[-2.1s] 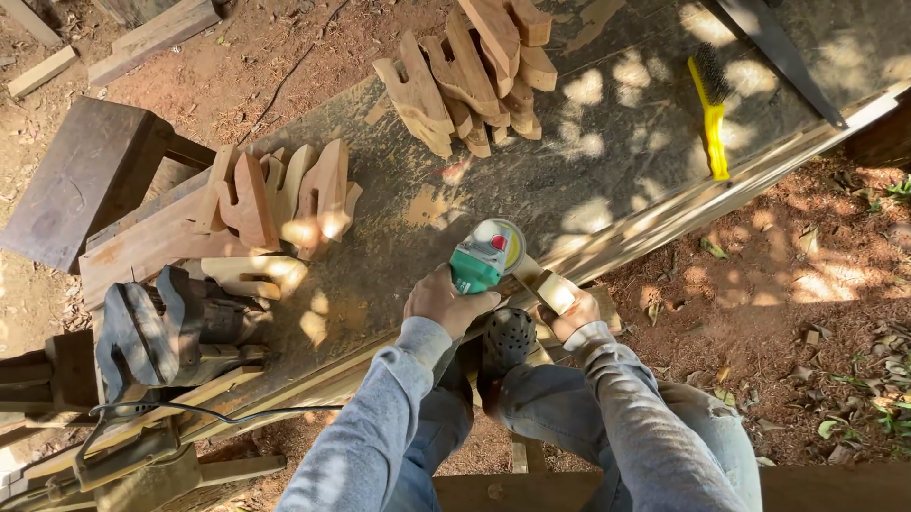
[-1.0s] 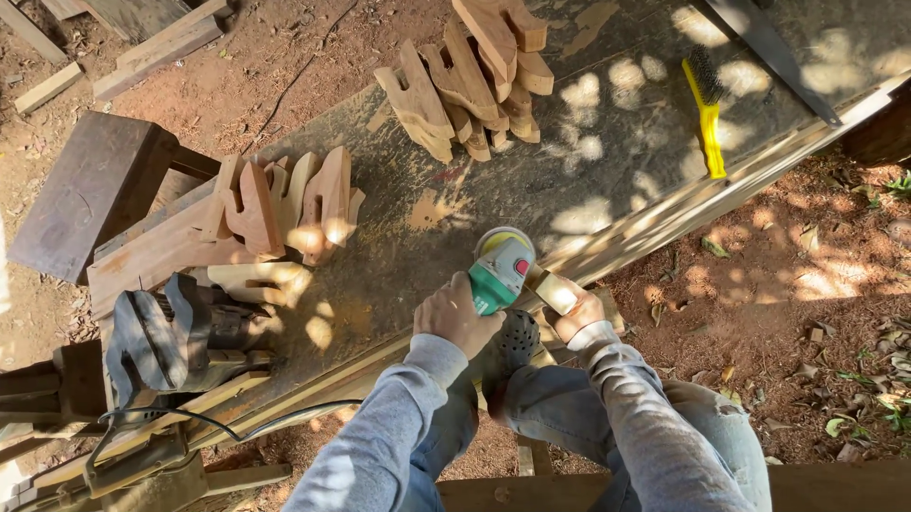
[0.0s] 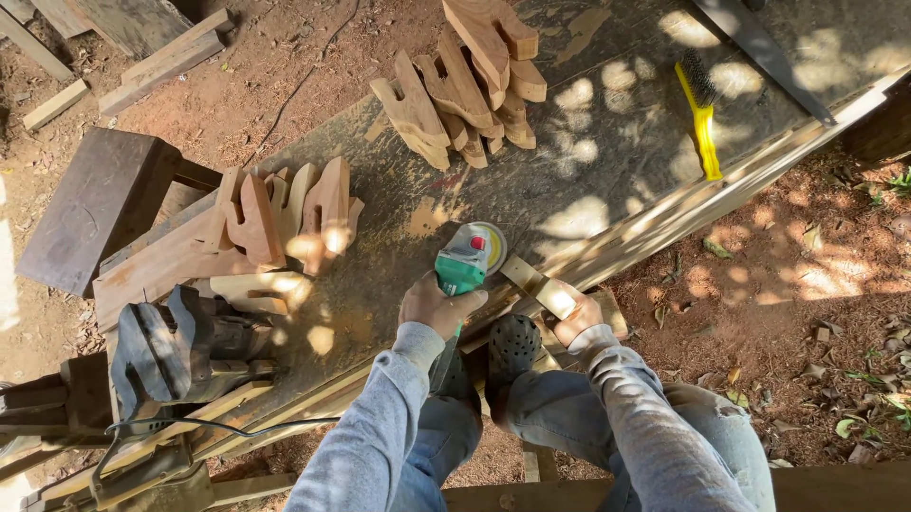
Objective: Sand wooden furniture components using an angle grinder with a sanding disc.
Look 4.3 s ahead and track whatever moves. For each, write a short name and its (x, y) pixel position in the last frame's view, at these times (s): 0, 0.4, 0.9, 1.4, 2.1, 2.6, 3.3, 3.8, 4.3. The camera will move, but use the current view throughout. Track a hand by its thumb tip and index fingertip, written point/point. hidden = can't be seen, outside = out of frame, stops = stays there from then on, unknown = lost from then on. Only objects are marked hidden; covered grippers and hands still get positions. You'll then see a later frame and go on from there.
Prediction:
green and silver angle grinder: (460, 270) (477, 290) (479, 292) (479, 287) (467, 281) (497, 296) (463, 267) (481, 278) (468, 276)
left hand: (490, 300)/(456, 290) (492, 318)/(461, 305) (492, 322)/(465, 308) (493, 317)/(460, 303) (486, 311)/(455, 300) (506, 327)/(474, 309) (491, 295)/(459, 284) (508, 305)/(474, 290) (486, 304)/(454, 292)

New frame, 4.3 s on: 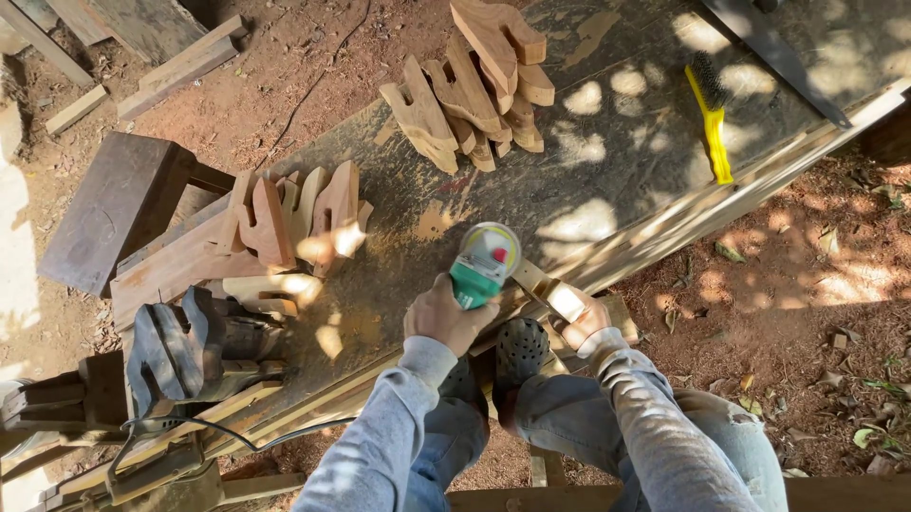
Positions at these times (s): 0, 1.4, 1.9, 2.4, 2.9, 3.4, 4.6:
green and silver angle grinder: (475, 279) (462, 280) (468, 275) (469, 267) (461, 255) (475, 258) (459, 241)
light slotted wooden piece: (549, 292) (560, 264) (551, 253) (538, 249) (548, 252) (535, 246) (550, 249)
left hand: (493, 307)/(461, 294) (482, 313)/(451, 303) (477, 310)/(453, 293) (482, 293)/(458, 289) (477, 283)/(454, 280) (494, 280)/(470, 278) (479, 262)/(457, 266)
right hand: (562, 324)/(551, 290) (564, 311)/(568, 300) (547, 304)/(559, 294) (504, 302)/(532, 287) (522, 302)/(547, 278) (509, 290)/(527, 282) (530, 301)/(541, 301)

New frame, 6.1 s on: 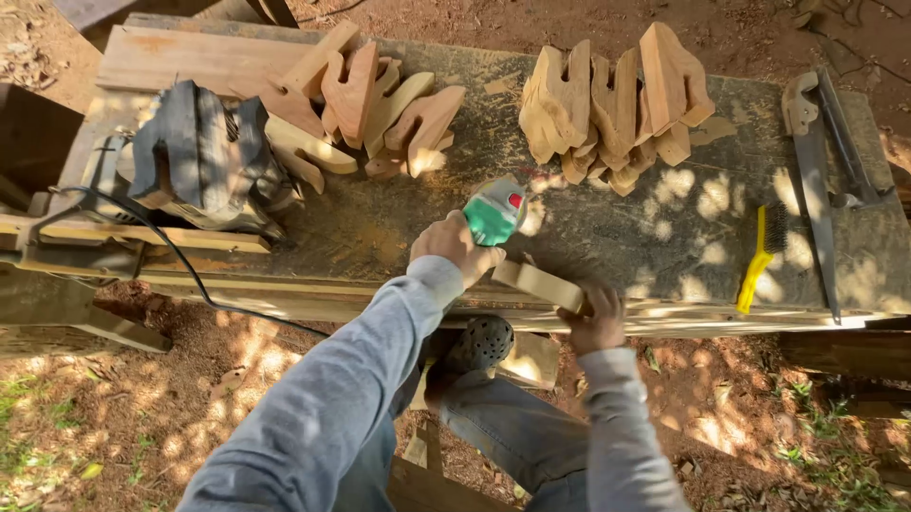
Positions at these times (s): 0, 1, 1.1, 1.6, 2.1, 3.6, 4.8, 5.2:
green and silver angle grinder: (490, 219) (497, 252) (498, 251) (493, 251) (489, 252) (461, 235) (513, 281) (517, 279)
light slotted wooden piece: (539, 283) (551, 258) (550, 256) (548, 255) (549, 260) (604, 316) (560, 294) (563, 294)
left hand: (500, 256)/(466, 239) (491, 280)/(470, 256) (491, 283)/(470, 256) (482, 280)/(464, 260) (482, 281)/(462, 259) (471, 277)/(439, 249) (506, 317)/(482, 288) (505, 313)/(484, 281)
right hand: (558, 307)/(576, 279) (549, 251)/(548, 227) (550, 254)/(549, 226) (559, 239)/(548, 227) (561, 238)/(552, 231) (574, 316)/(577, 305) (584, 305)/(546, 320) (584, 305)/(548, 320)

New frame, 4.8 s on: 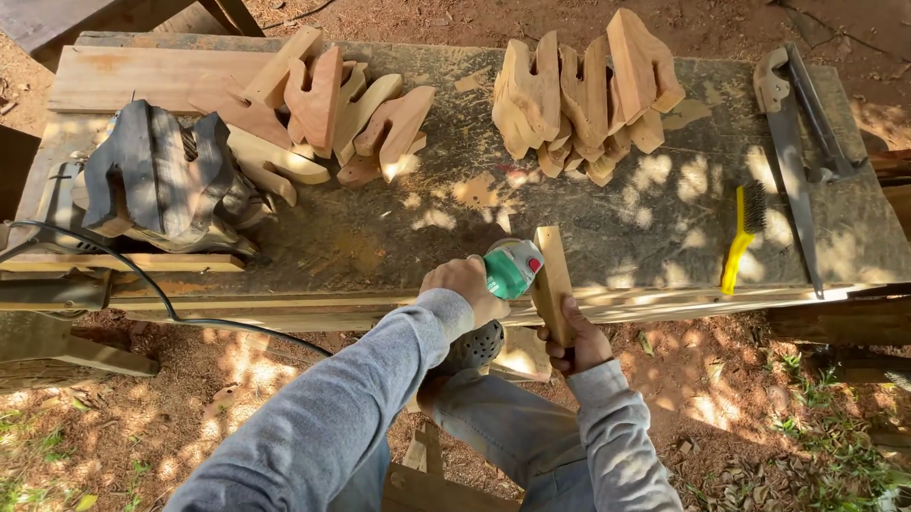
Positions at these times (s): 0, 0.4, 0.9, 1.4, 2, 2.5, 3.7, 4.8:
green and silver angle grinder: (505, 273) (509, 271) (505, 264) (471, 229) (507, 254) (511, 259) (516, 262) (439, 223)
light slotted wooden piece: (552, 283) (555, 282) (553, 281) (565, 276) (570, 250) (561, 247) (565, 247) (596, 293)
left hand: (501, 309)/(475, 283) (500, 306)/(477, 276) (507, 300)/(477, 269) (480, 270)/(445, 247) (507, 286)/(479, 271) (496, 290)/(481, 270) (498, 291)/(484, 271) (457, 265)/(424, 246)
right hand: (576, 292)/(541, 309) (577, 292)/(542, 309) (576, 291)/(544, 307) (609, 291)/(607, 296) (601, 195)/(593, 206) (585, 194)/(581, 214) (591, 195)/(587, 210) (662, 261)/(653, 243)

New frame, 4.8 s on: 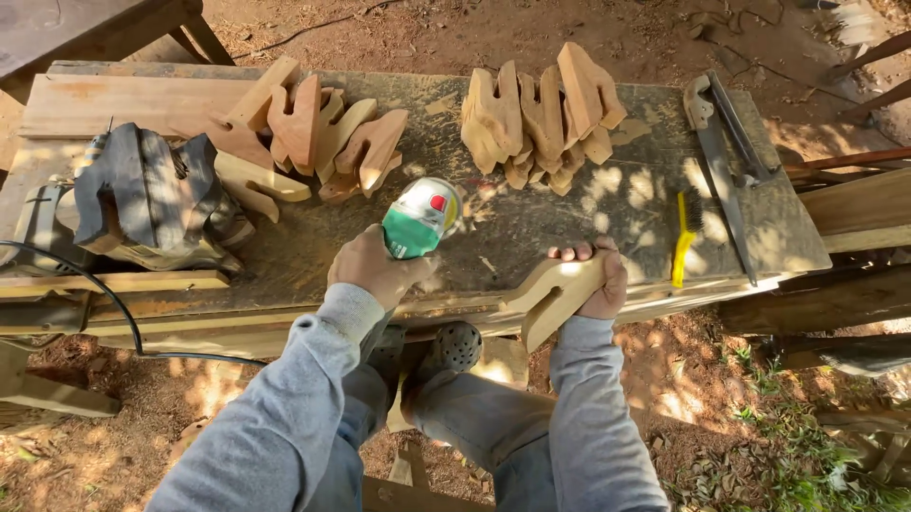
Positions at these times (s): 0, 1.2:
light slotted wooden piece: (558, 293) (592, 297)
left hand: (430, 269)/(398, 255) (429, 283)/(398, 275)
right hand: (613, 261)/(604, 245) (653, 239)/(606, 207)

